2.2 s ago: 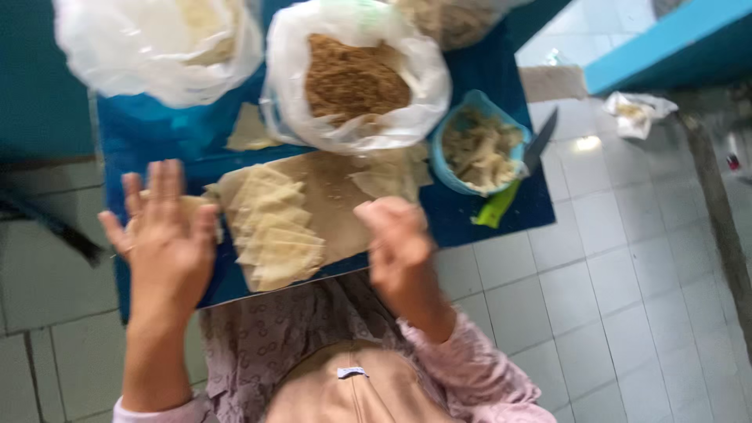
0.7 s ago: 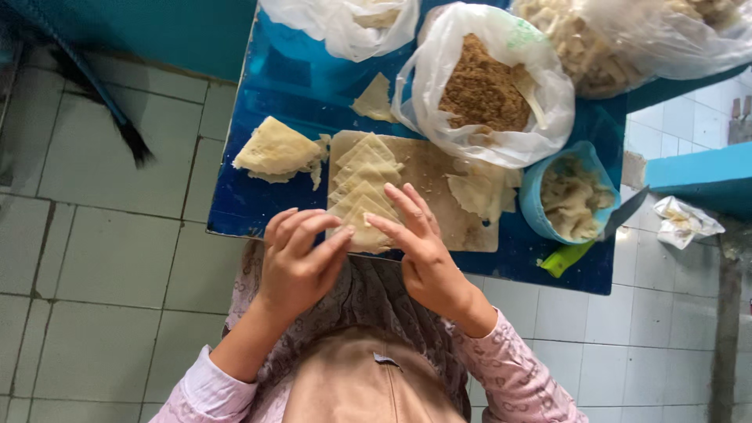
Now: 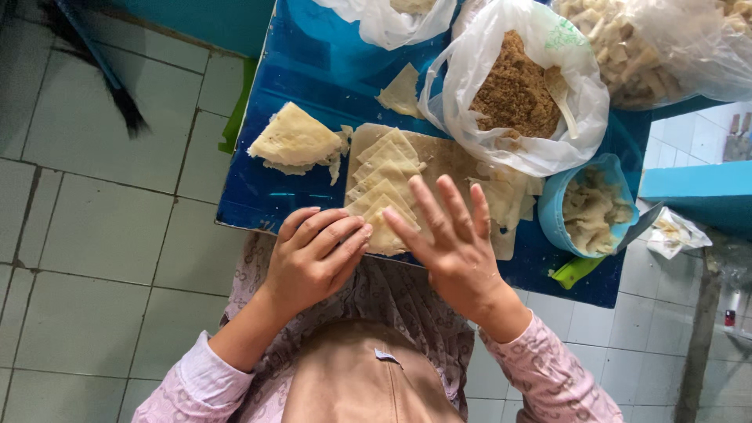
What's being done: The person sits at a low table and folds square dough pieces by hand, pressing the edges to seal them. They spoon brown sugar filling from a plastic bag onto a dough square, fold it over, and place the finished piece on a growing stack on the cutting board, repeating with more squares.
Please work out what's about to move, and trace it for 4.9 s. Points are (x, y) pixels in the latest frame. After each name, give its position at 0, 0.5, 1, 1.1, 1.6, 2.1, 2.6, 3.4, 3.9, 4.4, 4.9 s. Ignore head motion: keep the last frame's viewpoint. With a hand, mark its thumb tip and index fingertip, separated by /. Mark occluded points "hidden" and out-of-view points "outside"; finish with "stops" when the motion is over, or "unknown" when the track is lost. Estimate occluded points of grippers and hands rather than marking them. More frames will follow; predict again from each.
left hand: (363, 244)/(368, 229) (358, 219)/(364, 203) (361, 197)/(359, 178) (362, 197)/(362, 177) (360, 200)/(367, 171) (361, 214)/(370, 194) (368, 194)/(374, 175) (356, 189)/(373, 165) (358, 186)/(378, 161) (384, 150)/(373, 145) (385, 147)/(374, 141)
right hand: (436, 234)/(388, 208) (415, 202)/(371, 177) (431, 201)/(372, 177) (431, 200)/(373, 175) (426, 200)/(381, 163) (436, 211)/(395, 170) (435, 192)/(399, 145) (441, 170)/(391, 139) (432, 167)/(389, 130) (431, 189)/(398, 143) (429, 178)/(394, 124)

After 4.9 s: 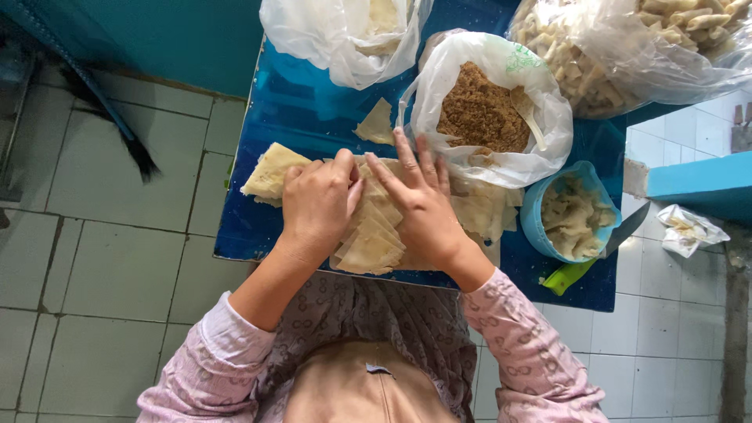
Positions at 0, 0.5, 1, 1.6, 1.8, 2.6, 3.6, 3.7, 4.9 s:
left hand: (364, 179)/(351, 175) (357, 180)/(345, 178) (357, 180)/(345, 177) (352, 182)/(344, 181) (345, 193)/(344, 188) (340, 269)/(340, 260) (350, 312)/(350, 304) (343, 314)/(347, 308) outside
right hand: (410, 205)/(370, 158) (414, 180)/(383, 141) (411, 183)/(377, 151) (435, 189)/(406, 152) (430, 241)/(391, 202) (393, 275)/(352, 244) (494, 330)/(482, 306) outside unknown

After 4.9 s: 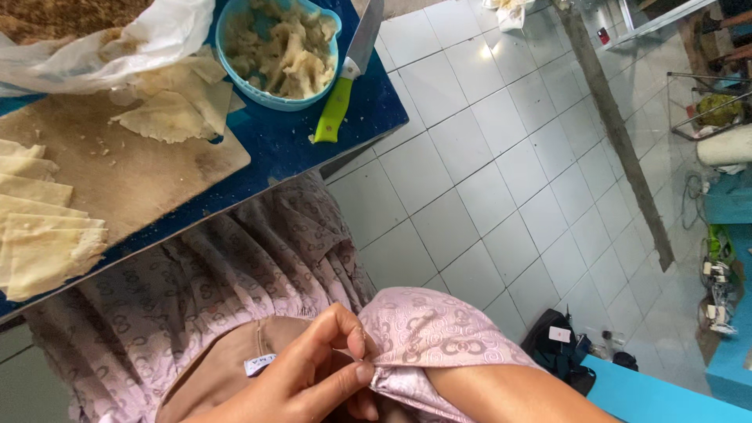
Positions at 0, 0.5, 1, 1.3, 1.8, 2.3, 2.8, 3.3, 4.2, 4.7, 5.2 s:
thin pale dough wrapper: (49, 255) (49, 255) (49, 255) (49, 255) (49, 255) (49, 255) (49, 255) (49, 255) outside outside (31, 106)
left hand: (369, 374)/(358, 358) (368, 394)/(389, 368) (357, 261)/(366, 251) (268, 96)/(277, 119) (251, 45)/(264, 77) (233, 61)/(237, 91) outside outside outside outside outside

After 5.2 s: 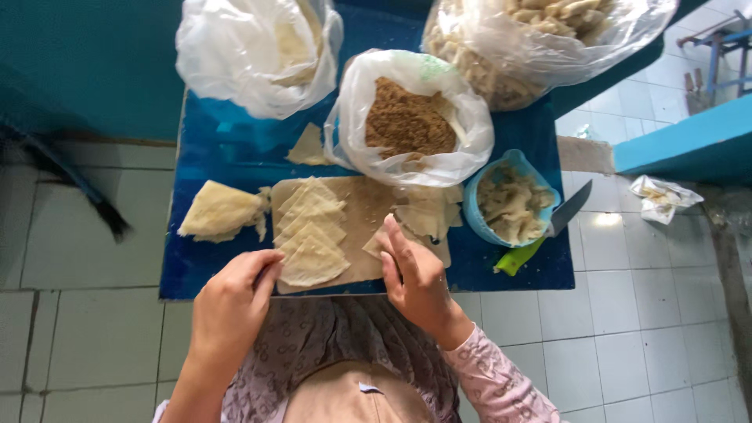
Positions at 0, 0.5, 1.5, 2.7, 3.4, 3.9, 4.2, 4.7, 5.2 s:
small cream plastic spoon: (450, 116) (450, 116) (470, 133) (413, 253) (475, 117) (434, 88) stops
thin pale dough wrapper: (381, 243) (403, 243) (403, 243) (395, 249) (405, 248) (393, 237) (393, 232) stops
left hand: (279, 265)/(277, 258) (381, 246)/(366, 247) (381, 246)/(376, 245) (379, 256)/(375, 221) (394, 253)/(391, 234) (387, 247)/(384, 243) (387, 242)/(382, 231) (375, 258)/(384, 237) (386, 253)/(386, 240)
right hand: (388, 251)/(395, 213) (462, 134)/(473, 133) (511, 136)/(508, 137) (448, 273)/(452, 269) (513, 152)/(511, 138) (407, 242)/(415, 240) (410, 236)/(415, 220) (414, 258)/(404, 238) (401, 242)/(408, 239)

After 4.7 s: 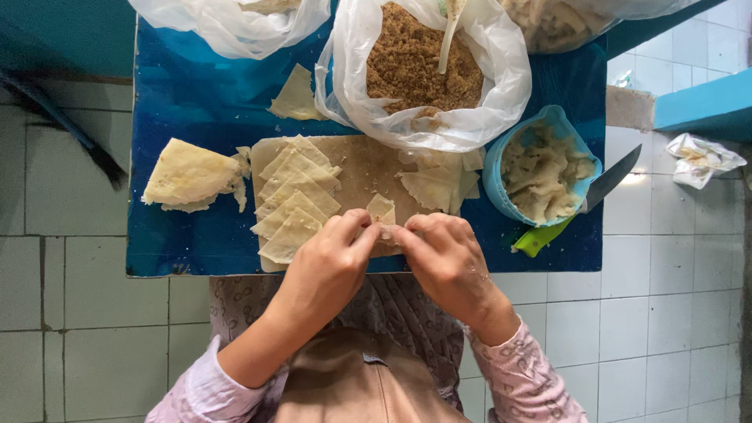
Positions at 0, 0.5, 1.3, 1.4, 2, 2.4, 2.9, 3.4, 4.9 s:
left hand: (362, 251)/(374, 227) (376, 245)/(377, 229) (369, 229)/(367, 222) (373, 220)/(364, 216) (358, 236)/(363, 222) (355, 254)/(364, 219) (360, 245)/(363, 209) (361, 243)/(367, 211) (184, 233)/(169, 226)
right hand: (410, 251)/(398, 229) (395, 230)/(404, 227) (398, 234)/(389, 217) (394, 223)/(396, 217) (384, 232)/(387, 218) (391, 244)/(387, 217) (378, 236)/(378, 222) (393, 246)/(386, 220) (342, 170)/(338, 167)

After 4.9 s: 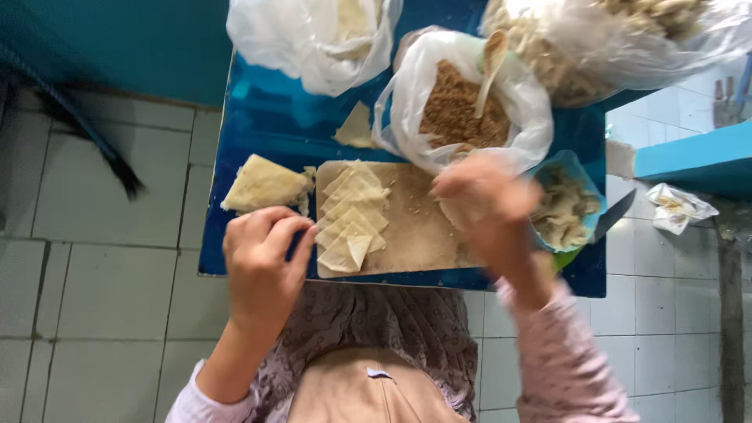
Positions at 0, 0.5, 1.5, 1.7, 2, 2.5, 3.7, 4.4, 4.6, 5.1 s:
small cream plastic spoon: (490, 68) (490, 68) (494, 65) (517, 92) (501, 119) (506, 165) (453, 270) (479, 100) stops
thin pale dough wrapper: (348, 248) (379, 247) (440, 252) (433, 252) (433, 255) (433, 264) (432, 270) (432, 254) (428, 258) (424, 252)
left hand: (313, 232)/(306, 225) (333, 236)/(324, 230) (428, 265)/(423, 262) (417, 255)/(413, 250) (415, 258)/(423, 246) (411, 276)/(408, 240) (420, 279)/(412, 236) (423, 266)/(419, 259) (425, 269)/(421, 262) (421, 271)/(422, 258)
right hand: (450, 189)/(452, 186) (401, 243)/(406, 247) (501, 91)/(505, 99) (541, 113)/(542, 111) (531, 126)/(526, 125) (545, 187)/(541, 185) (489, 289)/(489, 284) (447, 257)/(460, 254) (443, 267)/(451, 260) (435, 270)/(435, 261)

